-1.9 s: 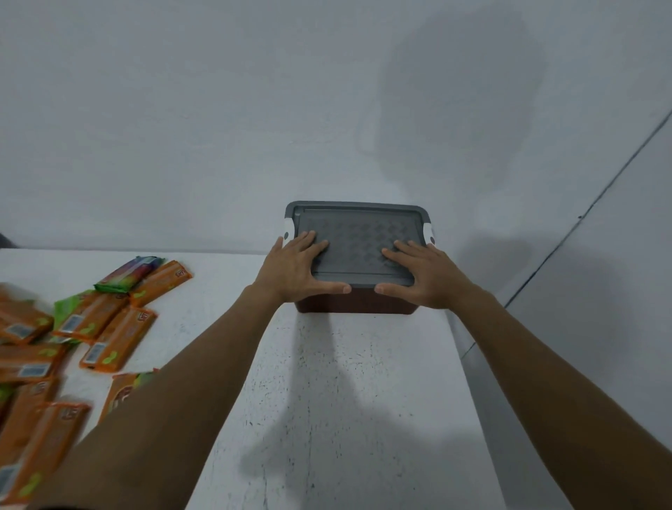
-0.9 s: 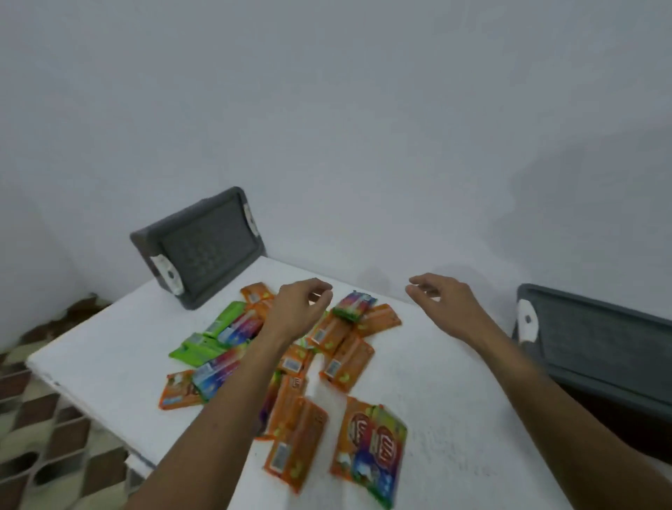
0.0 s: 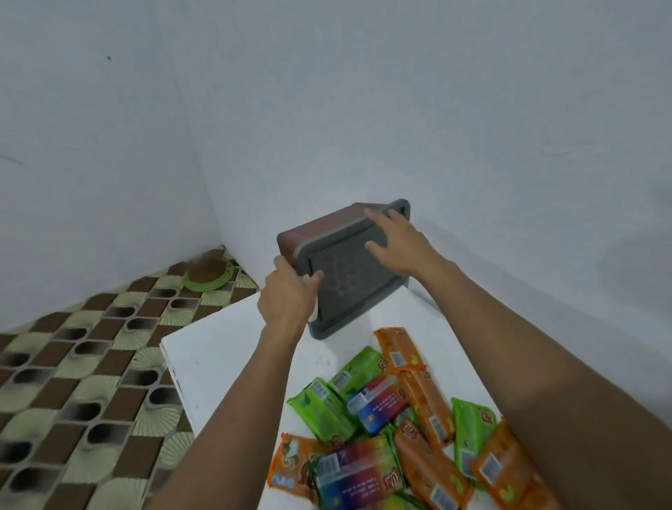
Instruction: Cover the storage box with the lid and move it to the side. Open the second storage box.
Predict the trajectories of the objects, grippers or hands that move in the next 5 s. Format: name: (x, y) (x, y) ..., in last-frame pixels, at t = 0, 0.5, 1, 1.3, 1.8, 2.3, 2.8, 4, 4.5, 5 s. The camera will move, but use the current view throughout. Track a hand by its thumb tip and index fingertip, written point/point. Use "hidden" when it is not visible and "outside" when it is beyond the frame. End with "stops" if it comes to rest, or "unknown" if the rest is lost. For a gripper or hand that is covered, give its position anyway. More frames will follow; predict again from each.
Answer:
brown storage box with white latches: (338, 258) (337, 266) (370, 270) (448, 317) outside outside hidden hidden hidden hidden
gray plastic lid: (352, 270) (344, 273) (370, 268) (450, 313) outside outside outside hidden hidden hidden
left hand: (319, 269)/(291, 269) (298, 266)/(284, 270) (279, 248)/(271, 259) (373, 300)/(355, 278) outside/(560, 500) outside outside unknown
right hand: (368, 242)/(367, 208) (359, 249)/(352, 212) (442, 251)/(473, 200) (590, 346)/(624, 306) outside unknown

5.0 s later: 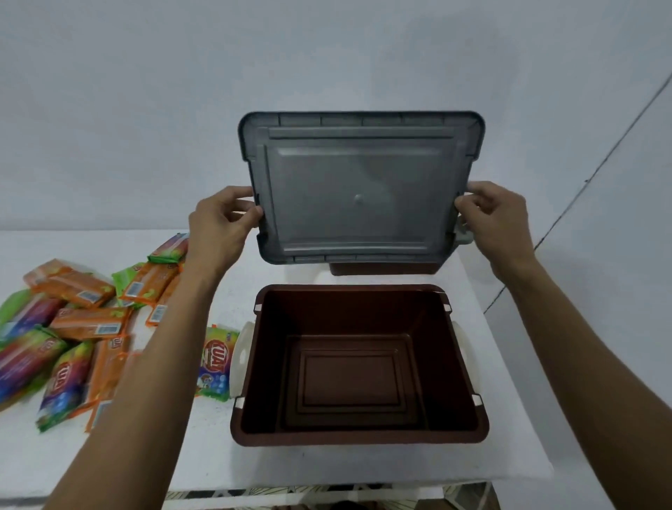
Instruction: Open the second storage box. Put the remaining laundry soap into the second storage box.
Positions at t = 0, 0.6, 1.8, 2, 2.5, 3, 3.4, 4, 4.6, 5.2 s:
brown storage box with white latches: (357, 365) (357, 365) (357, 365) (357, 365) (354, 382) stops
gray plastic lid: (359, 189) (356, 244) stops
rainbow laundry soap packet: (217, 363) (217, 363) (217, 363) (217, 363) (217, 363) (217, 363) (217, 363) (211, 367) (176, 330) (249, 278)
orange laundry soap packet: (186, 362) (186, 362) (186, 362) (186, 362) (186, 362) (186, 362) (186, 362) (190, 363) (163, 354) (174, 279)
left hand: (257, 208)/(257, 189) (275, 244)/(280, 249) (293, 275)/(283, 256) (286, 284)/(286, 277) (281, 296)/(284, 289) (197, 327)/(201, 315) (172, 357)/(171, 325) (186, 370)/(190, 318) (159, 340)/(159, 329) (162, 277)/(148, 241)
right hand: (460, 197)/(452, 183) (430, 245)/(429, 246) (427, 257)/(432, 240) (418, 283)/(416, 270) (419, 301)/(418, 291) (277, 293)/(276, 279) (193, 334)/(187, 310) (203, 358)/(196, 329) (180, 325)/(186, 312) (258, 293)/(254, 228)

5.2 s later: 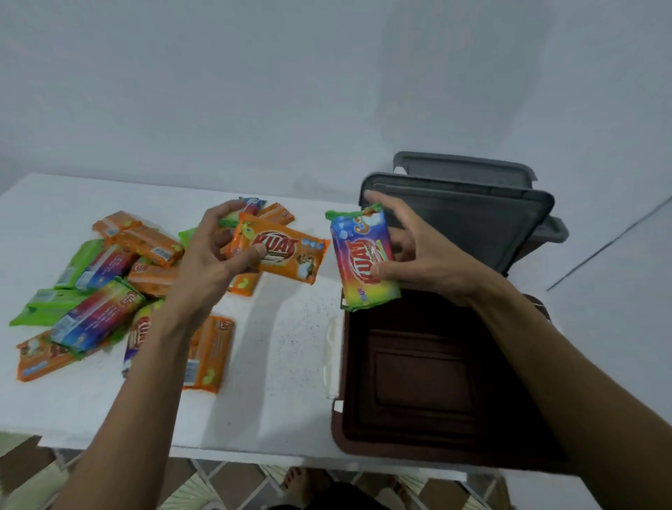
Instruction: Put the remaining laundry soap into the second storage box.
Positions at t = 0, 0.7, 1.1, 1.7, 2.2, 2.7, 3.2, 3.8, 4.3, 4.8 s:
rainbow laundry soap packet: (363, 258) (428, 377) (398, 408) (391, 414) (394, 414) (394, 414) (394, 414) (394, 414) (390, 403) (390, 386)
orange laundry soap packet: (279, 250) (379, 275) (380, 278) (381, 279) (395, 288) (406, 326) (388, 343) stops
left hand: (266, 246)/(252, 206) (367, 275)/(354, 247) (368, 276)/(356, 248) (373, 277)/(361, 248) (385, 287)/(370, 254) (363, 286)/(363, 268) (358, 291)/(363, 276) stops
right hand: (369, 274)/(364, 204) (428, 369)/(419, 333) (403, 405)/(402, 380) (406, 396)/(398, 389) (434, 300)/(440, 265) (432, 324)/(423, 315) (403, 352)/(395, 329) (406, 366)/(409, 345) (402, 419)/(385, 379) (397, 394)/(383, 361)

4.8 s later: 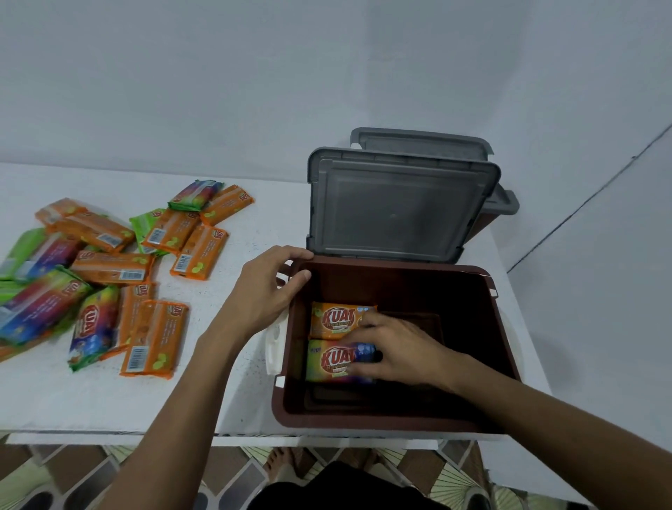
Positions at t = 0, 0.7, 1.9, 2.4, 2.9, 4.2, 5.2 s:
orange laundry soap packet: (201, 251) (201, 251) (202, 250) (208, 234) (273, 226) (347, 318) (346, 317)
rainbow laundry soap packet: (94, 326) (94, 326) (74, 312) (117, 287) (202, 271) (304, 269) (357, 285)
left hand: (306, 269)/(311, 254) (201, 276)/(206, 261) (92, 305)/(96, 297) (84, 272)/(92, 255) (201, 241)/(198, 240) (322, 259)/(299, 226) (341, 300)/(326, 250)
right hand: (348, 368)/(337, 337) (248, 232)/(243, 231) (201, 279)/(191, 261) (222, 206)/(202, 211) (302, 214)/(280, 202) (362, 316)/(358, 299) (388, 287)/(376, 268)

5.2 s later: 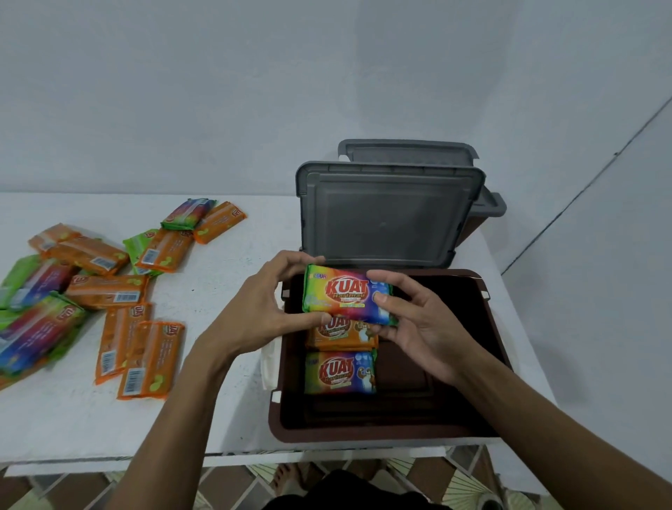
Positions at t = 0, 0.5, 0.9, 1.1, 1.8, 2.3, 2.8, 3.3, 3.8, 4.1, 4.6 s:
rainbow laundry soap packet: (349, 295) (346, 366) stops
rainbow laundry soap packet: (189, 213) (189, 213) (189, 213) (189, 213) (189, 213) (189, 213) (181, 213) (187, 201) (205, 184) (249, 199) (355, 261)
orange laundry soap packet: (165, 249) (165, 249) (165, 249) (165, 249) (165, 249) (165, 249) (168, 246) (170, 242) (136, 206) (161, 214) (261, 236)
left hand: (332, 311)/(316, 262) (300, 288)/(302, 270) (293, 287)/(300, 269) (294, 287)/(300, 269) (254, 295)/(259, 279) (145, 276)/(140, 262) (183, 258)/(146, 239) (178, 251)/(145, 236) (145, 219)/(105, 204) (193, 231)/(118, 181) (278, 257)/(233, 198)
right hand: (378, 295)/(366, 277) (360, 362)/(350, 344) (360, 370)/(356, 350) (360, 372)/(359, 352) (310, 271)/(306, 263) (183, 230)/(183, 225) (194, 229)/(159, 211) (191, 209)/(172, 197) (209, 184)/(204, 161) (256, 191)/(270, 183) (348, 281)/(348, 234)

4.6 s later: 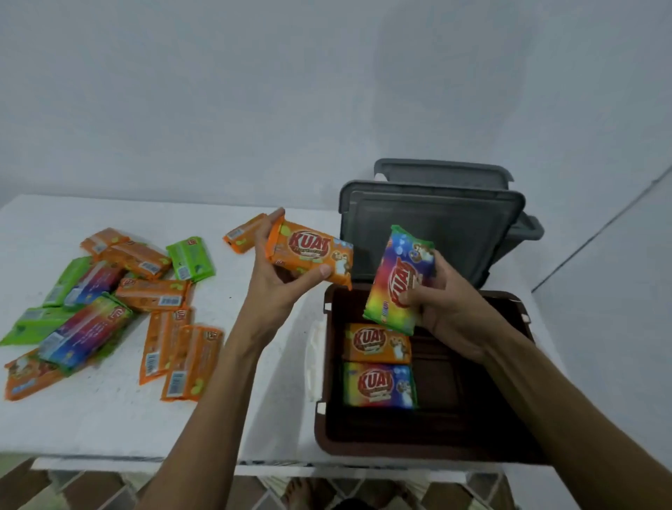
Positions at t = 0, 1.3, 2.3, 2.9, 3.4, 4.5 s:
rainbow laundry soap packet: (400, 280) (377, 381) stops
orange laundry soap packet: (310, 251) (347, 272) (376, 294) (381, 336) (379, 338) (376, 342)
left hand: (326, 272)/(286, 214) (353, 277)/(321, 237) (377, 292)/(353, 254) (340, 301)/(342, 274) (338, 300)/(338, 278) (191, 289)/(181, 275)
right hand: (396, 299)/(394, 253) (385, 389)/(397, 368) (403, 301)/(401, 275) (395, 337)/(394, 312) (397, 343)/(396, 319) (243, 237)/(237, 223)

